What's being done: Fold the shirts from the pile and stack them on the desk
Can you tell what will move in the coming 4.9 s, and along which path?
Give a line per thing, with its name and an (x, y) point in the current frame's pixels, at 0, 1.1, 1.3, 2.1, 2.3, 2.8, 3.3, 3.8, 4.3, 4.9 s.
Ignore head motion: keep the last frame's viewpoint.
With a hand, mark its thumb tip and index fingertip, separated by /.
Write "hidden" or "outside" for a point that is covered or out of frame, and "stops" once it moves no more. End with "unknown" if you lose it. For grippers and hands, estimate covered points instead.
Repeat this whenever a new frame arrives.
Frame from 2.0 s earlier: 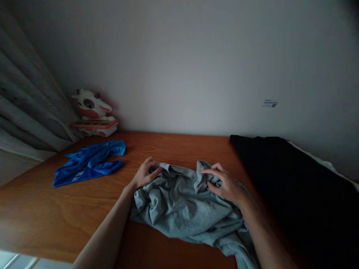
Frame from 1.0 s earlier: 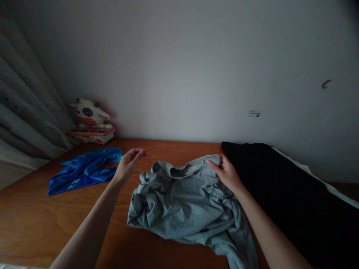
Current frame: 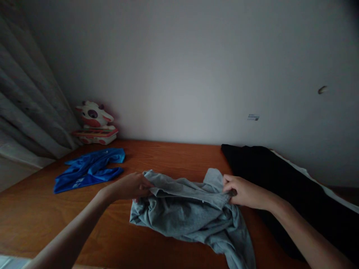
gray T-shirt: (188, 209) (188, 192) (188, 192) (191, 192) (191, 193) (190, 191) (187, 192) (188, 190) (185, 191) (184, 190)
left hand: (152, 192)/(150, 198) (174, 174)/(173, 167) (166, 177)/(165, 169) (157, 171)/(156, 170) (157, 171)/(156, 170) (157, 172)/(157, 169) (157, 172)/(156, 171) (158, 163)/(154, 165) unknown
right hand: (226, 196)/(229, 202) (201, 174)/(205, 166) (205, 179)/(208, 171) (238, 160)/(244, 159) (226, 167)/(235, 163) (232, 157)/(234, 152) (195, 173)/(195, 170) (196, 173)/(195, 171) (195, 174)/(194, 172) (197, 174)/(206, 168)

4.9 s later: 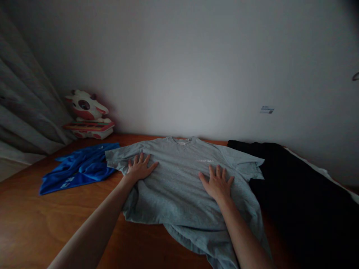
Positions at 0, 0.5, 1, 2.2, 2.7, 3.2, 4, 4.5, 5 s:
gray T-shirt: (186, 191) (187, 191) (187, 198) (185, 197) (186, 215) (185, 194) (185, 189) (184, 192) (185, 192)
left hand: (157, 164)/(150, 156) (146, 184)/(152, 181) (131, 216)/(124, 201) (117, 219)/(128, 204) (64, 253)/(60, 252) (102, 181)/(99, 173) (128, 187)/(131, 189) (98, 194)/(95, 196) (97, 206)/(97, 206)
right hand: (201, 173)/(211, 166) (201, 173)/(211, 166) (214, 195)/(213, 190) (264, 260)/(254, 232) unknown

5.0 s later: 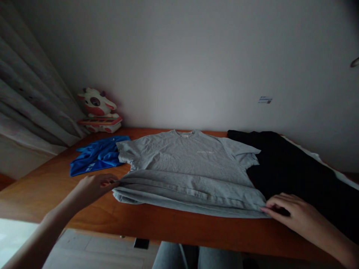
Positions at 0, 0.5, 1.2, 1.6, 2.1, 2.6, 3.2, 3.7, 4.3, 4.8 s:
left hand: (118, 182)/(117, 183) (107, 187)/(107, 184) (152, 202)/(157, 203) (146, 200)/(158, 197) (135, 207)/(146, 205) (140, 197)/(148, 197) (136, 198)/(143, 200) (130, 213)/(132, 216) (132, 200)/(137, 195) (118, 208)/(124, 208)

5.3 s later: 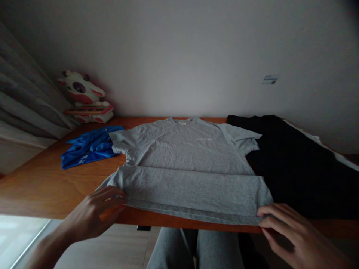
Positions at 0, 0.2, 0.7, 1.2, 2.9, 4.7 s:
left hand: (120, 205)/(127, 204) (150, 210)/(159, 205) (171, 218)/(176, 217) (144, 199)/(155, 196) (102, 158)/(99, 158) (117, 145)/(111, 141)
right hand: (264, 226)/(264, 228) (237, 224)/(229, 215) (226, 224)/(212, 221) (231, 228)/(225, 212) (272, 178)/(263, 181) (187, 151)/(185, 152)

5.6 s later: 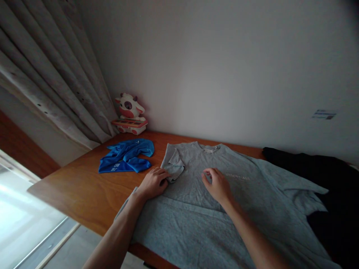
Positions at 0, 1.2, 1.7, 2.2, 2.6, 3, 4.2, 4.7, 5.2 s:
left hand: (165, 180)/(172, 178) (167, 183)/(169, 183) (167, 183)/(169, 184) (171, 185)/(169, 184) (173, 162)/(176, 158) (184, 155)/(180, 150) unknown
right hand: (204, 174)/(203, 173) (195, 159)/(194, 154) (194, 163)/(193, 158) (196, 167)/(196, 161) (195, 167)/(194, 161) (194, 169)/(197, 160) (202, 162)/(197, 161) (217, 172)/(215, 172) (233, 179)/(241, 171)

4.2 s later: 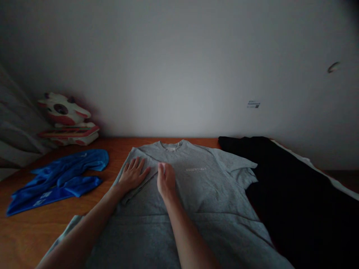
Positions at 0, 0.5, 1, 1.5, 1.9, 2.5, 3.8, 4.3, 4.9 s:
gray T-shirt: (177, 205) (178, 205) (179, 205) (176, 205) (171, 204) (171, 205) (169, 209) stops
right hand: (160, 166)/(157, 165) (177, 172)/(175, 172) (192, 174)/(200, 164) (233, 163)/(240, 156) (234, 167)/(255, 165) (215, 170)/(215, 160) (224, 192)/(220, 185) (226, 195)/(221, 191) (234, 192)/(227, 187)

